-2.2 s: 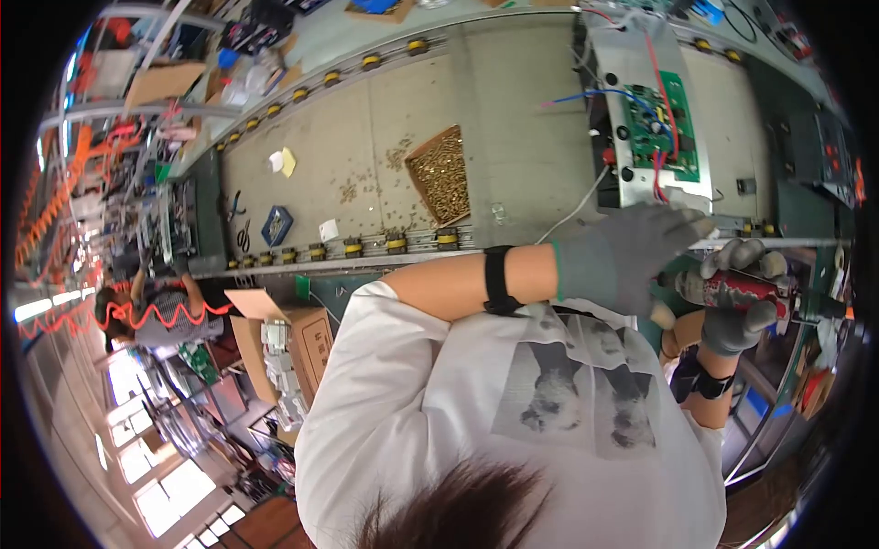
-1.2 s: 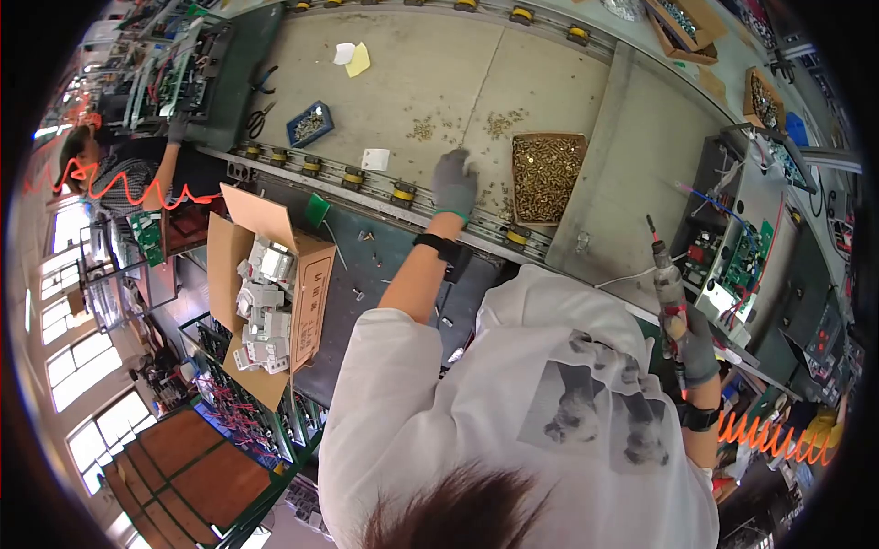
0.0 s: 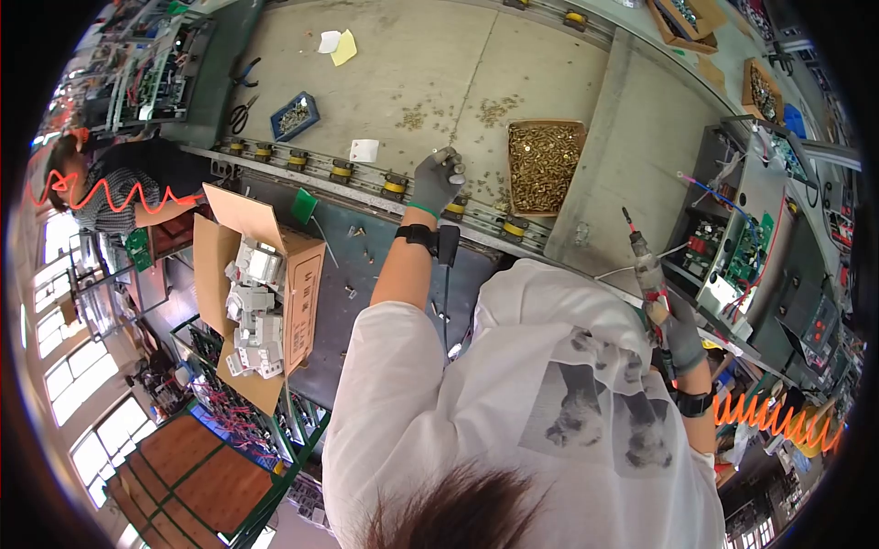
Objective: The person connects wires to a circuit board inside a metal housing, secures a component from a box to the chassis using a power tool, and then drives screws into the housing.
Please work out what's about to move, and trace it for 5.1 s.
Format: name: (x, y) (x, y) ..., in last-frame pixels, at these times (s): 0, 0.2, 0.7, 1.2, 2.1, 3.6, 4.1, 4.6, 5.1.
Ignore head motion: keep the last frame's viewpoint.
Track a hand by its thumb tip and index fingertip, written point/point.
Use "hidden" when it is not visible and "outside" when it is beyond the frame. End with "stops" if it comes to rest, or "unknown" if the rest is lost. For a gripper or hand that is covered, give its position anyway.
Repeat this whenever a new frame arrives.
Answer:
red and silver pneumatic screwdriver: (652, 288) (650, 286) (647, 290) (650, 291) (689, 392) (676, 421) (671, 396) (667, 380) (673, 363)
small brass screw: hidden hidden hidden hidden (689, 301) (718, 376) (708, 354) (703, 331) (712, 314)
left hand: (443, 151)/(451, 150) (442, 146)/(452, 147) (453, 168)/(445, 163) (453, 178)/(443, 176) (713, 299)/(704, 302) (718, 341)/(752, 313) (719, 347)/(733, 327) (722, 340)/(731, 325) (722, 339)/(731, 323)
right hand: (651, 304)/(647, 300) (646, 304)/(643, 293) (641, 309)/(639, 303) (647, 307)/(644, 307) (678, 423)/(676, 400) (669, 435)/(656, 423) (663, 409)/(649, 399) (663, 393)/(659, 370) (661, 376)/(667, 354)

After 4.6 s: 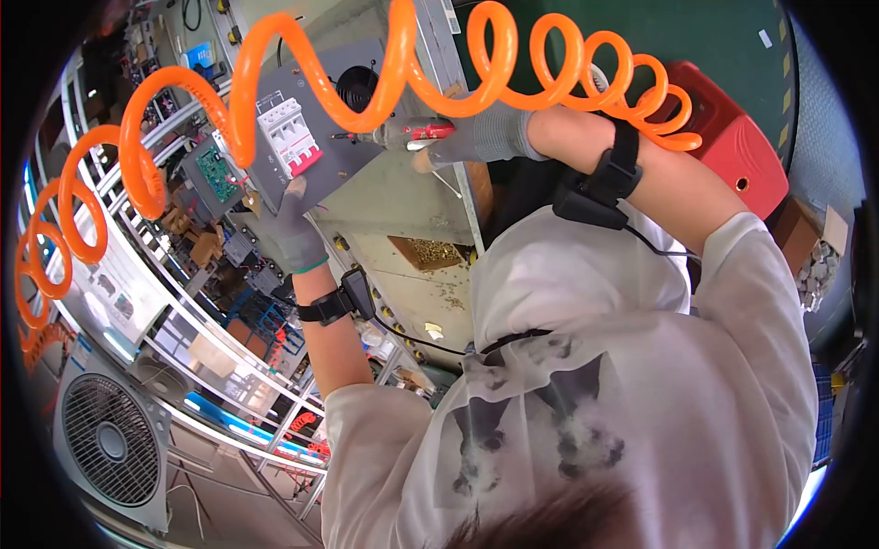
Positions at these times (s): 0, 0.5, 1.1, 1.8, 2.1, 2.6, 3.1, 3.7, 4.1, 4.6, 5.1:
red and silver pneumatic screwdriver: (415, 133) (399, 130) (376, 135) (371, 136) (406, 123) (436, 164) (361, 291) (384, 267) (358, 255) (379, 246) (390, 245)
small brass screw: (335, 136) (320, 136) (317, 140) (317, 140) hidden hidden hidden hidden hidden hidden hidden
small brass screw: hidden hidden hidden hidden hidden hidden (308, 258) (311, 260) (289, 234) (297, 231) (311, 231)
left hand: (296, 181)/(285, 165) (296, 182)/(285, 165) (296, 180)/(282, 160) (298, 181)/(279, 164) (291, 184)/(265, 189) (352, 227)/(350, 206) (296, 264)/(320, 254) (295, 266)/(318, 251) (281, 242)/(289, 220) (283, 237)/(301, 223) (294, 233)/(315, 221)
right hand: (416, 165)/(430, 135) (414, 168)/(410, 129) (378, 174)/(433, 154) (380, 170)/(423, 146) (425, 165)/(468, 129) (445, 209)/(480, 181) (378, 343)/(407, 290) (400, 322)/(423, 258) (375, 312)/(413, 255) (390, 304)/(429, 239) (404, 302)/(437, 234)

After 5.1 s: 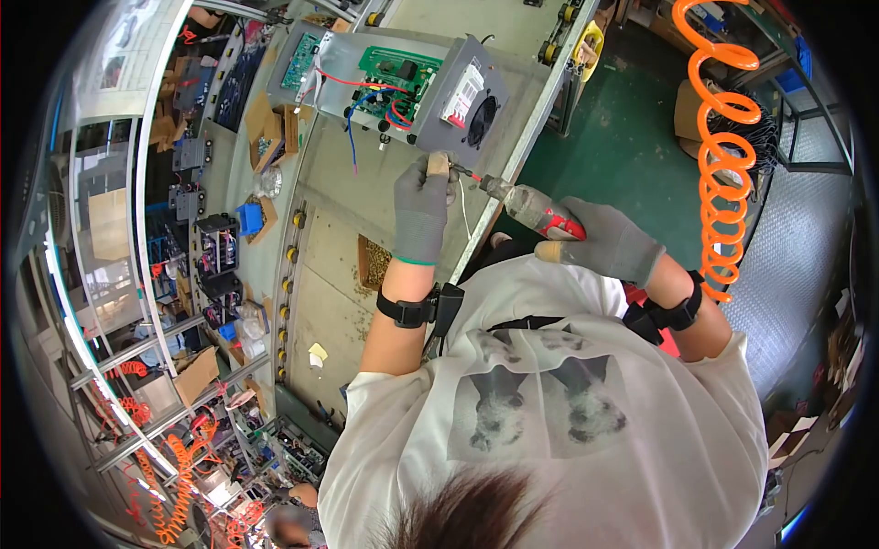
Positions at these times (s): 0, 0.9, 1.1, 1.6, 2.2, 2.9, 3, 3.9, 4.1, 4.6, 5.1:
red and silver pneumatic screwdriver: (541, 214) (530, 161) (521, 156) (524, 148) (522, 142) (529, 144) (544, 157) hidden hidden hidden hidden
light gray cable with white connector: (464, 210) (464, 210) (464, 210) (464, 210) (464, 210) (464, 210) (464, 210) (464, 210) (464, 210) (464, 210) (448, 163)
thin black wire: (486, 38) (486, 38) (486, 38) (486, 38) (486, 38) (486, 38) (486, 38) (486, 38) (486, 38) (486, 38) (403, 56)
small brass screw: (450, 165) (457, 111) (450, 107) (450, 103) (446, 103) hidden hidden hidden hidden hidden hidden
left hand: (442, 154)/(455, 162) (442, 118)/(421, 100) (450, 115)/(431, 105) (447, 116)/(429, 114) (446, 119)/(424, 111) (446, 122)/(429, 108) (445, 118)/(429, 103) (378, 132)/(385, 125) (400, 184)/(397, 183) (463, 188)/(449, 182) (457, 200)/(455, 197)
right hand: (542, 250)/(561, 229) (532, 194)/(548, 190) (524, 186)/(542, 178) (526, 180)/(553, 165) (517, 174)/(548, 163) (536, 183)/(557, 155) (555, 195)/(569, 161) (598, 74)/(603, 65) (588, 78)/(600, 69) (502, 33)/(512, 53) (390, 45)/(395, 52)

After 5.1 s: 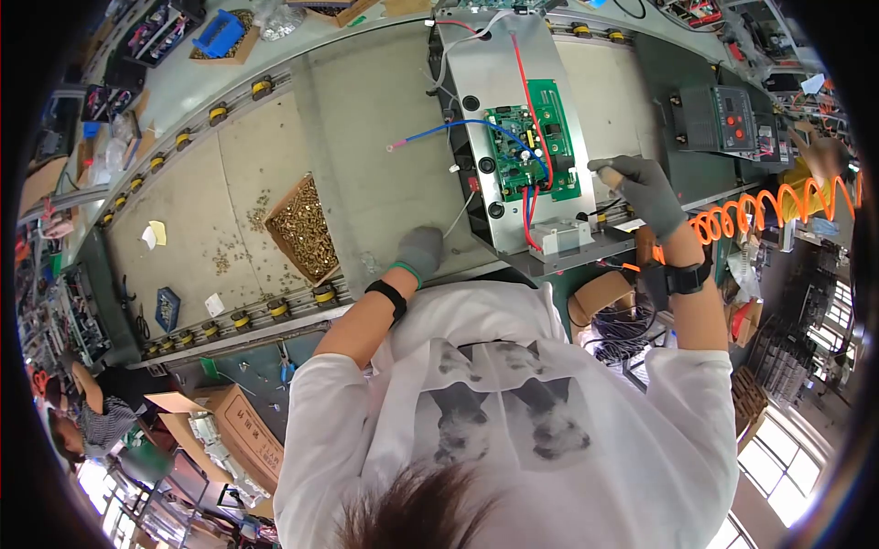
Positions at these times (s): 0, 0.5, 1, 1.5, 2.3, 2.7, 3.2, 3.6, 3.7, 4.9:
blue wire with ring terminal: (468, 122) (468, 122) (468, 122) (454, 124) (579, 164) (580, 141) (577, 147) (482, 231) (469, 229) hidden
red wire with ring terminal: (532, 110) (532, 110) (532, 110) (499, 102) (585, 176) (580, 152) (578, 160) (479, 227) (466, 226) hidden
light gray cable with white connector: (460, 213) (430, 206) (423, 191) (451, 220) hidden hidden hidden hidden hidden hidden
thin black wire: (608, 203) hidden hidden hidden (595, 185) stops
left hand: (436, 249)/(434, 242) (404, 227)/(400, 220) (412, 208)/(423, 193) (451, 181)/(451, 184) (443, 188)/(434, 157) (517, 216)/(520, 205) (518, 221)/(519, 203) (470, 227)/(473, 217) (467, 227)/(470, 216) (499, 235)/(489, 217)
right hand: (609, 170)/(594, 164) (581, 183)/(581, 182) (578, 183)/(588, 184) (527, 151)/(545, 143) (632, 180)/(627, 169) (589, 208)/(577, 200) (557, 216)/(555, 208) (510, 221)/(490, 202) (496, 229)/(484, 211) (509, 213)/(529, 206)

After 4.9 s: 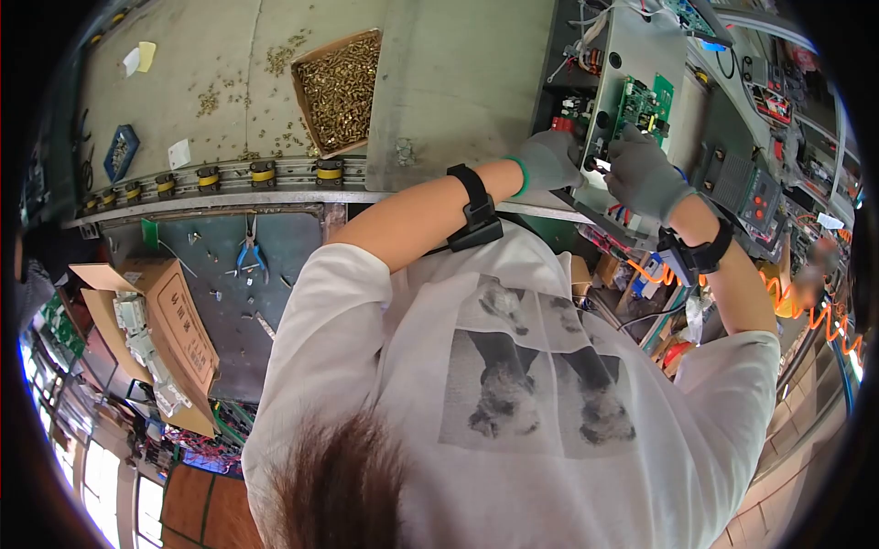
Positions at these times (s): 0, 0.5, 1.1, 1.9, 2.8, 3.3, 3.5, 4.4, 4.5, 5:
light gray cable with white connector: hidden hidden hidden hidden hidden (521, 150) (527, 147) (540, 93) hidden hidden
left hand: (579, 188)/(570, 165) (578, 186)/(566, 156) (581, 179)/(581, 157) (552, 146)/(557, 146) (556, 152)/(560, 144) (500, 164)/(497, 151) (494, 175)/(496, 166) (534, 72)/(526, 63) (588, 104)/(582, 84) (575, 96)/(572, 100)
right hand: (610, 176)/(625, 178) (607, 177)/(621, 173) (598, 154)/(606, 140) (639, 185)/(640, 197) (634, 174)/(635, 203) (658, 140)/(674, 162) (626, 119)/(630, 117) (617, 82)/(598, 70) (617, 86)/(594, 74) (589, 79)/(598, 78)

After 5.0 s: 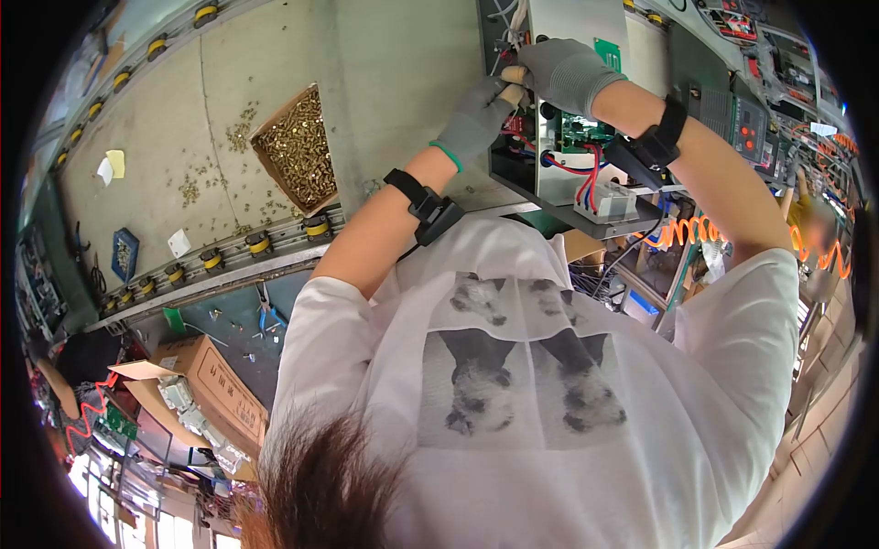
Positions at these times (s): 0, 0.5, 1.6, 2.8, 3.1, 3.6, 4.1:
light gray cable with white connector: hidden hidden hidden hidden (486, 109) (494, 97) (514, 92)
left hand: (516, 96)/(516, 98) (509, 109)/(511, 97) (519, 125)/(518, 118) (524, 93)/(514, 95) (429, 55)/(435, 61) (529, 51)/(547, 30) (533, 57)/(530, 40)
right hand: (523, 75)/(534, 70) (538, 83)/(517, 78) (542, 97)/(526, 87) (604, 91)/(578, 74) (580, 53)/(567, 37) (558, 46)/(550, 27) (554, 53)/(551, 37)

